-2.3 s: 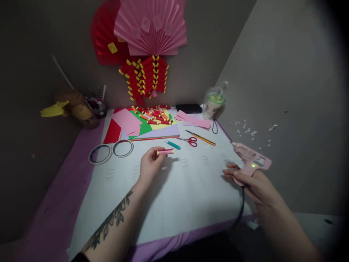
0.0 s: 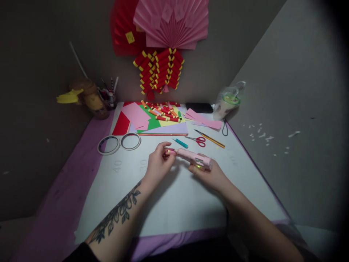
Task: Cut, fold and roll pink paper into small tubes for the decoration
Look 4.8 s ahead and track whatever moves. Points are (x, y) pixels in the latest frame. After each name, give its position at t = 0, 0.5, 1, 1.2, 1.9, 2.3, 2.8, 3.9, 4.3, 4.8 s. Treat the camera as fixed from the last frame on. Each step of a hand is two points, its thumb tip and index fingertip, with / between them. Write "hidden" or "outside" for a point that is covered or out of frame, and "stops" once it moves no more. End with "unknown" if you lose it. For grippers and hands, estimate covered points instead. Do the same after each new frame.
pink hot glue gun: (197, 159) (200, 159) (202, 158) (204, 158) (205, 156) (210, 153) (258, 162) (227, 161) (232, 156) (232, 156)

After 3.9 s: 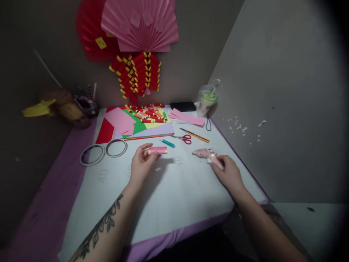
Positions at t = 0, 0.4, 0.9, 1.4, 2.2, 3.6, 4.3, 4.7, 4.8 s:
pink paper tube with yellow ends: (158, 151) (158, 151) (161, 154) (163, 155) (163, 154) (160, 156) (161, 157) stops
right hand: (213, 163)/(215, 160) (181, 159)/(184, 146) (163, 161)/(168, 144) (165, 159)/(168, 145) (166, 158)/(168, 147) (162, 173)/(168, 148) (164, 170)/(168, 147) stops

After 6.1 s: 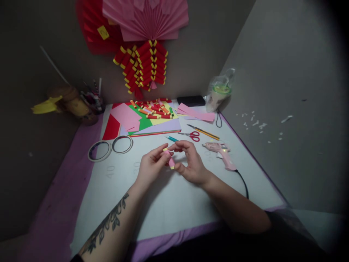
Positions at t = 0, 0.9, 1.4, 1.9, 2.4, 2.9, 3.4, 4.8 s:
pink paper tube with yellow ends: (170, 159) (167, 156) (164, 153) (167, 153) (169, 152) (169, 151) (170, 149) (170, 154)
left hand: (172, 153)/(169, 144) (167, 151)/(165, 142) (162, 148)/(161, 142) (164, 150)/(160, 144) (167, 152)/(161, 144) (168, 152)/(160, 142) (171, 153)/(158, 141) (167, 156)/(167, 148)
right hand: (175, 168)/(177, 144) (178, 170)/(177, 145) (171, 172)/(176, 147) (171, 159)/(176, 145) (175, 156)/(180, 144) (174, 157)/(176, 151) (174, 152)/(182, 141) (172, 155)/(178, 143)

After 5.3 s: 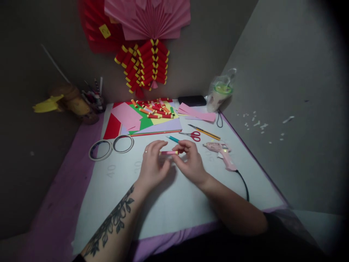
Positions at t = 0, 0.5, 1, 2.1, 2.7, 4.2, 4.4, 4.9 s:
pink paper tube with yellow ends: (170, 153) (174, 152) (173, 166) (174, 164) (176, 160) (176, 165) (176, 165) (166, 152)
left hand: (167, 159)/(167, 144) (166, 151)/(170, 148) (174, 164)/(177, 169) (177, 164)/(175, 169) (163, 147)/(169, 153) (177, 165)/(179, 168) (178, 165)/(179, 169) (170, 152)/(171, 151)
right hand: (174, 155)/(179, 143) (177, 154)/(185, 142) (176, 163)/(175, 144) (176, 158)/(175, 145) (179, 154)/(180, 141) (175, 158)/(176, 144) (175, 158)/(175, 144) (186, 140)/(185, 137)

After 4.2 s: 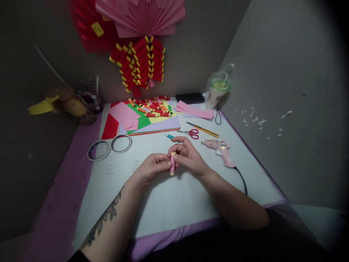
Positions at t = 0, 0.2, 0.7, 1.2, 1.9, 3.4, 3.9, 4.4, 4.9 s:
pink paper tube with yellow ends: (173, 164) (173, 164) (164, 151) (167, 152) (163, 148) (162, 146) (170, 155) stops
left hand: (174, 163)/(177, 166) (175, 163)/(176, 167) (167, 151)/(168, 150) (168, 156)/(169, 151) (164, 151)/(165, 147) (164, 149)/(164, 145) (171, 154)/(173, 151) (169, 158)/(175, 152) (155, 146)/(156, 148)
right hand: (172, 157)/(173, 142) (172, 157)/(172, 142) (183, 138)/(183, 135) (175, 152)/(167, 147) (172, 154)/(162, 149) (175, 149)/(170, 143) (174, 149)/(172, 145) (177, 153)/(178, 155) (178, 151)/(180, 153)

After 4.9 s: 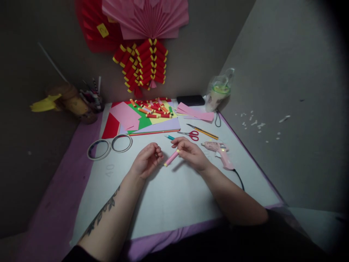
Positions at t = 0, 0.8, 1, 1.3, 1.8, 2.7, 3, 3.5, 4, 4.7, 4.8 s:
pink paper tube with yellow ends: (172, 158) (174, 153) (174, 150) (174, 149) (175, 149) (180, 142) (178, 141) (172, 147) (165, 149) (156, 144) (158, 145)
left hand: (156, 146)/(157, 148) (158, 147)/(154, 152) (154, 143)/(155, 151) (153, 146)/(153, 148) (133, 140)/(136, 141) (172, 147)/(171, 136) (169, 150)/(167, 145) (171, 149)/(172, 145) (165, 148)/(169, 145) (156, 147)/(159, 142) (158, 149)/(160, 145)
right hand: (178, 152)/(180, 154) (181, 148)/(182, 150) (182, 147)/(183, 149) (183, 147)/(184, 149) (183, 147)/(184, 149) (187, 141)/(187, 142) (187, 141)/(187, 142) (181, 153)/(177, 152) (174, 159)/(167, 157) (176, 140)/(173, 138) (176, 141)/(172, 138)

